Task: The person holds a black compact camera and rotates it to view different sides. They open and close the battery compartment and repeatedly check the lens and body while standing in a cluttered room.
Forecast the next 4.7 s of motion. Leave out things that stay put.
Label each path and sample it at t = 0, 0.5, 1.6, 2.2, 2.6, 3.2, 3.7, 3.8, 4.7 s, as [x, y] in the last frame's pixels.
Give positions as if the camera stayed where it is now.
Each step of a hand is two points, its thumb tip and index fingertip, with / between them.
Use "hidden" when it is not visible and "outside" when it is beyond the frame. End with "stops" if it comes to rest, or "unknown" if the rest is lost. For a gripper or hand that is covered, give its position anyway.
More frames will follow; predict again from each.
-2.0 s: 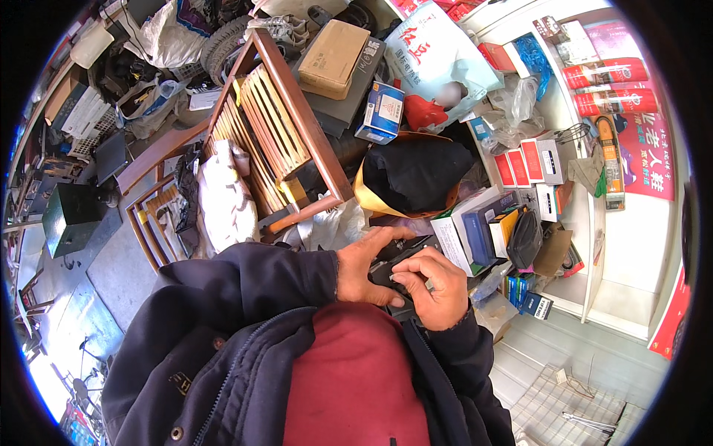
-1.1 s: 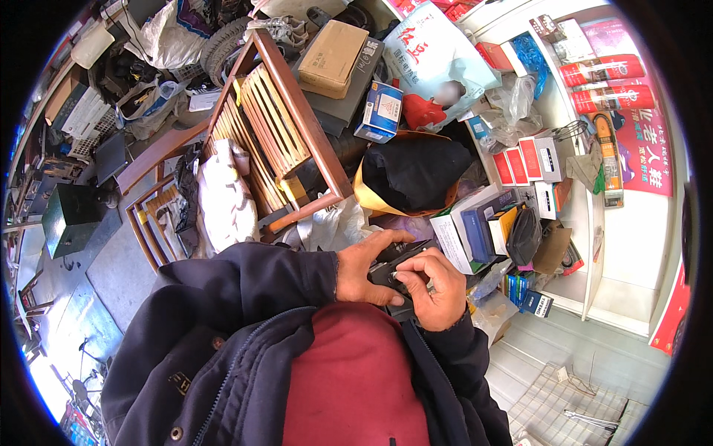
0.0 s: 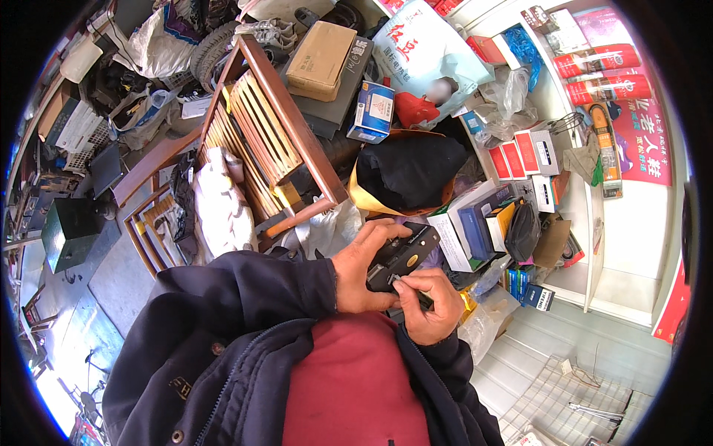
black compact camera: [401, 256] [399, 252] [398, 257] [398, 257] [399, 257] [398, 252] [397, 256] [396, 255] [396, 239]
small metal tool: [420, 295] [429, 286] [427, 284] [408, 278] [431, 280] [429, 282] [423, 281] [422, 281] [411, 267]
left hand: [396, 301]/[409, 230] [394, 296]/[404, 225] [392, 295]/[401, 230] [391, 295]/[402, 231] [391, 295]/[404, 228] [392, 300]/[404, 226] [393, 300]/[407, 232] [393, 299]/[406, 232] [393, 284]/[401, 216]
right hand: [397, 283]/[407, 280] [401, 270]/[405, 272] [401, 267]/[409, 269] [408, 268]/[409, 262] [408, 269]/[408, 261] [407, 269]/[409, 262] [400, 269]/[400, 262] [399, 269]/[399, 263] [417, 260]/[417, 260]

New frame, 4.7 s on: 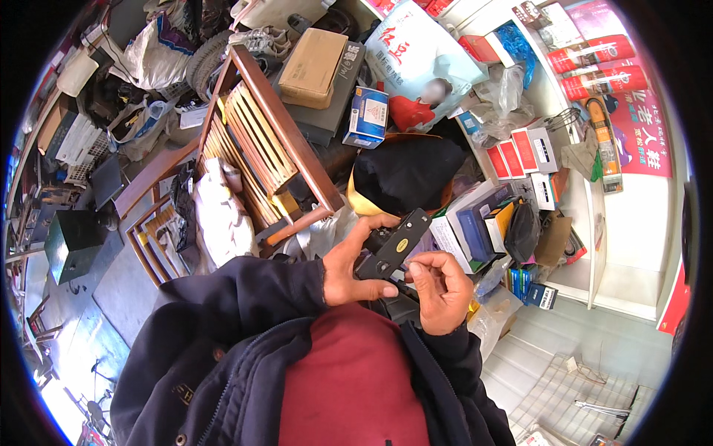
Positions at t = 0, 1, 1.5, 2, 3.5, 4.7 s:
black compact camera: [392, 245] [391, 237] [391, 237] [385, 249] [376, 231] [375, 232]
left hand: [390, 290]/[396, 222] [380, 270]/[384, 206] [382, 272]/[376, 198] [376, 266]/[386, 214] [386, 260]/[371, 195] [381, 247]/[370, 196]
right hand: [413, 266]/[413, 265] [411, 270]/[413, 264] [422, 274]/[425, 270] [407, 275]/[408, 270] [397, 274]/[404, 270] [413, 265]/[414, 258]

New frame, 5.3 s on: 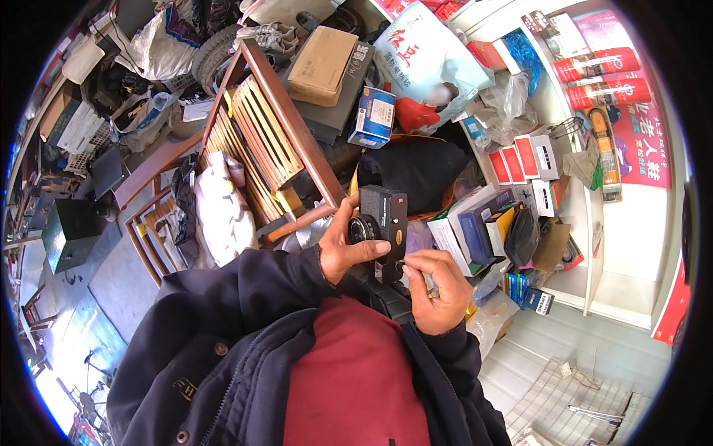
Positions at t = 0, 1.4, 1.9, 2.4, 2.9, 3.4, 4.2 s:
small metal tool: [423, 280] [425, 289] [427, 288] [424, 287] [408, 270] [421, 286] [421, 295]
left hand: [385, 247]/[375, 195] [391, 254]/[373, 190] [392, 252]/[373, 190] [389, 247]/[373, 192] [387, 241]/[378, 196] [385, 241]/[384, 204] [384, 249]/[383, 207]
right hand: [411, 265]/[411, 259] [412, 273]/[410, 266] [409, 272]/[414, 265] [407, 274]/[411, 267] [413, 267]/[413, 263] [402, 277]/[400, 259] [396, 281]/[399, 268]

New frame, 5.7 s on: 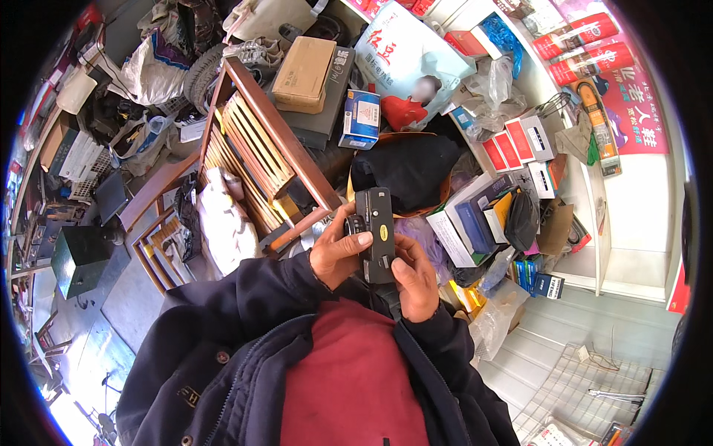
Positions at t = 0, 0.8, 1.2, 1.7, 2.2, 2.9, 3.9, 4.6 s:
black compact camera: [374, 235] [381, 231] [387, 240] [385, 247] [393, 253] [380, 251] [392, 259] [386, 269]
left hand: [367, 234]/[374, 201] [379, 238]/[382, 208] [382, 236]/[389, 201] [383, 255]/[376, 195] [387, 235]/[392, 208] [374, 221]/[381, 208] [379, 226]/[397, 215] [375, 232]/[385, 230]
right hand: [394, 261]/[388, 232] [388, 250]/[387, 221] [391, 263]/[393, 227] [396, 269]/[396, 234] [426, 264]/[390, 250] [405, 257]/[383, 240] [423, 254]/[387, 247] [417, 260]/[380, 257]

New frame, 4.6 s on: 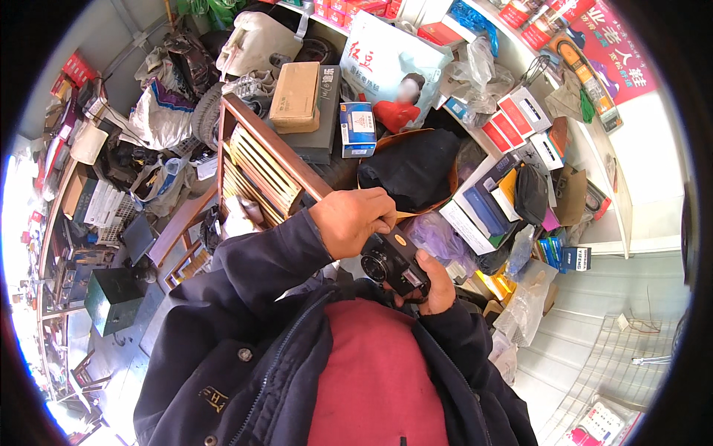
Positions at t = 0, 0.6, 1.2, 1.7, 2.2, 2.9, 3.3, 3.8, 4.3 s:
black compact camera: [396, 261] [400, 255] [397, 263] [394, 268] [389, 271] [408, 246] [424, 240] [440, 237] [476, 228]
left hand: [378, 226]/[386, 222] [373, 227]/[397, 202] [370, 276]/[398, 213] [370, 276]/[402, 223] [363, 278]/[398, 229] [371, 266]/[397, 201] [396, 295]/[413, 225] [411, 277]/[406, 220] [405, 263]/[417, 277]
right hand: [425, 248]/[392, 252] [438, 250]/[402, 244] [436, 247]/[391, 251] [437, 247]/[386, 256] [429, 250]/[380, 264] [441, 246]/[401, 243] [456, 241]/[417, 227] [473, 241]/[441, 224] [498, 236]/[479, 218]

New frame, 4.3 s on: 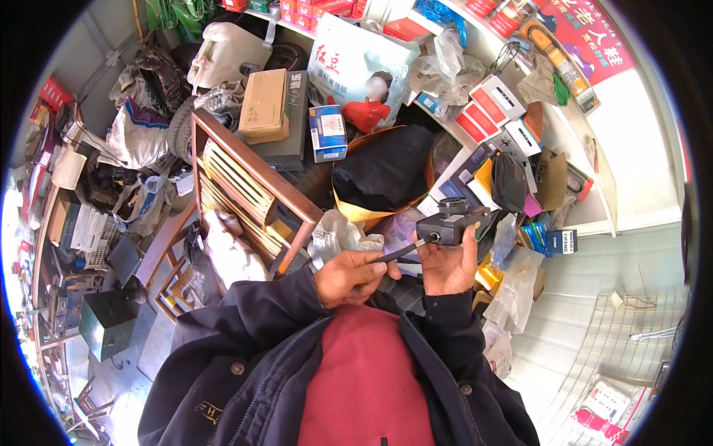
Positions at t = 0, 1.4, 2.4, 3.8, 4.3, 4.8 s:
black compact camera: [452, 223] [451, 223] [437, 216] [449, 226] [450, 229] [425, 235]
left hand: [382, 264]/[396, 278] [413, 267]/[416, 262] [404, 257]/[408, 267] [373, 260]/[385, 255] [370, 258]/[369, 227] [409, 274]/[417, 225]
right hand: [476, 229]/[455, 212] [461, 237]/[445, 211] [454, 227]/[432, 208] [475, 241]/[456, 211] [462, 235]/[446, 214] [460, 236]/[430, 215]

